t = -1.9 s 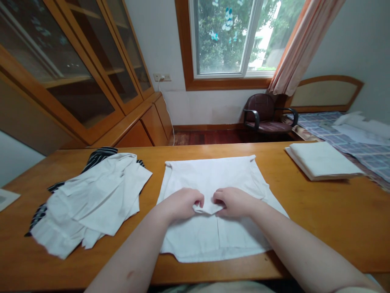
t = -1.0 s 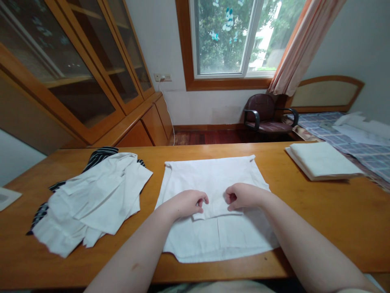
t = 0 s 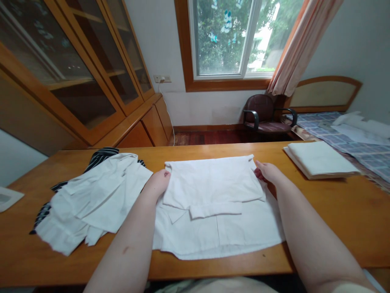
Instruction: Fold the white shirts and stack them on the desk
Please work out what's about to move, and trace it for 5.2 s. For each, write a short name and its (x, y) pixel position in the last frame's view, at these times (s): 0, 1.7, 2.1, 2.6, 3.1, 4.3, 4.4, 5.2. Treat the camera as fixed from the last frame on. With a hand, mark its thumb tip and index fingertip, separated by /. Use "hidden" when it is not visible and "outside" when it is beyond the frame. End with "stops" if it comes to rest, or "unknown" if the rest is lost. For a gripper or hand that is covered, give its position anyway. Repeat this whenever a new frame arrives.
left hand: (170, 175)/(170, 177) (175, 185)/(173, 182) (176, 181)/(175, 171) (175, 171)/(171, 164) (178, 173)/(170, 163) (177, 170)/(170, 160) (182, 173)/(179, 162) (171, 167)/(167, 162)
right hand: (256, 162)/(255, 173) (248, 181)/(254, 185) (248, 174)/(251, 181) (253, 185)/(256, 184) (252, 170)/(249, 168) (247, 162)/(249, 153) (241, 167)/(240, 157) (248, 162)/(249, 157)

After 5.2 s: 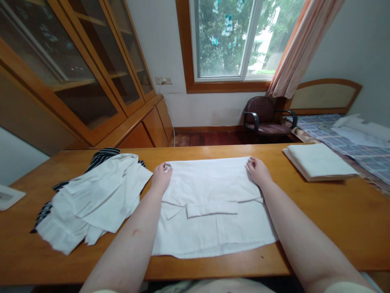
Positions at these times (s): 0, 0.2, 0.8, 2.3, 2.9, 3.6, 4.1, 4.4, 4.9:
left hand: (171, 168)/(167, 163) (170, 162)/(165, 159) (166, 166)/(166, 158) (166, 160)/(164, 162) (169, 162)/(166, 161) (171, 163)/(169, 160) (168, 163)/(166, 158) (185, 169)/(183, 160) (180, 163)/(177, 160)

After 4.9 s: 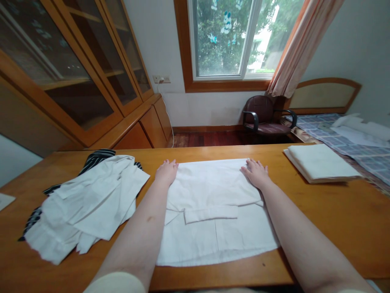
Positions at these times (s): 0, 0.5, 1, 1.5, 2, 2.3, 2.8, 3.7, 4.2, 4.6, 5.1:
white shirt: (213, 212) (214, 212) (214, 212) (214, 211) (213, 202) (214, 200) (212, 197) (211, 187) stops
left hand: (178, 165)/(175, 161) (181, 167)/(179, 164) (183, 169)/(183, 167) (183, 169)/(180, 169) (183, 160)/(181, 161) (169, 173)/(174, 171) (176, 204)/(189, 188) (225, 220)/(222, 200) (224, 222)/(220, 204) (223, 222)/(220, 208) (213, 211)/(216, 209)
right hand: (243, 167)/(246, 162) (245, 165)/(249, 155) (242, 166)/(244, 164) (246, 167)/(247, 166) (250, 163)/(249, 161) (261, 170)/(261, 168) (263, 202)/(251, 195) (232, 193)/(226, 193) (235, 203)/(233, 205) (228, 206)/(229, 205) (229, 210)/(233, 215)

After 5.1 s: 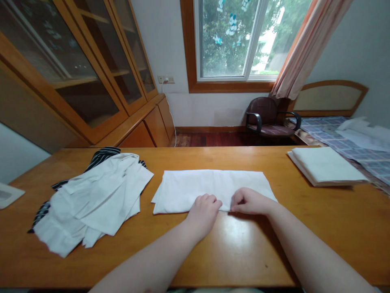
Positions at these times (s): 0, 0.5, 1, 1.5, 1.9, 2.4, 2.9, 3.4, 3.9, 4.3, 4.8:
white shirt: (214, 190) (215, 190) (218, 186) stops
left hand: (217, 211)/(219, 209) (210, 197)/(209, 196) (172, 174)/(169, 181) (176, 191)/(172, 190) (178, 197)/(172, 200) (181, 196)/(177, 187) (178, 185)/(173, 172) (177, 183)/(170, 171) (174, 189)/(173, 174) (171, 190)/(170, 182) (170, 189)/(170, 184)
right hand: (232, 210)/(236, 215) (228, 197)/(231, 176) (233, 186)/(234, 171) (228, 206)/(223, 184) (228, 206)/(223, 183) (228, 207)/(223, 183) (228, 207)/(223, 182) (228, 208)/(223, 183) (228, 208)/(223, 183) (229, 205)/(222, 190) (238, 203)/(230, 202)

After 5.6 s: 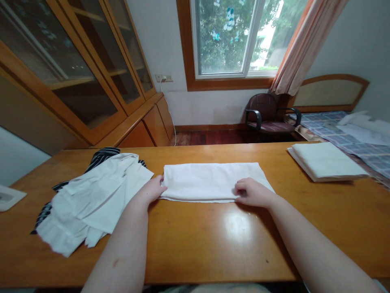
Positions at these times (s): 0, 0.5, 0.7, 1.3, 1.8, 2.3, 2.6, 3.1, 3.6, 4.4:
left hand: (166, 188)/(166, 181) (166, 188)/(166, 181) (165, 186)/(166, 181) (169, 172)/(166, 163) (176, 172)/(174, 163) (190, 178)/(187, 167) (186, 175)/(182, 165) stops
right hand: (241, 198)/(239, 198) (239, 204)/(242, 204) (237, 201)/(241, 203) (230, 197)/(230, 175) (232, 206)/(228, 174) (232, 182)/(235, 170) (239, 177)/(244, 166) (238, 167)/(241, 159) (201, 180)/(206, 165) (253, 169)/(256, 162)

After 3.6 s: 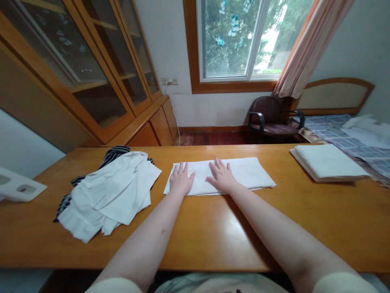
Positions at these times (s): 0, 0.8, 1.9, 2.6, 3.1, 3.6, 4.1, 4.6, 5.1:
right hand: (207, 177)/(212, 163) (257, 168)/(259, 162) (268, 179)/(274, 178) (265, 170)/(268, 167) (244, 173)/(250, 163) (244, 173)/(250, 163) unknown

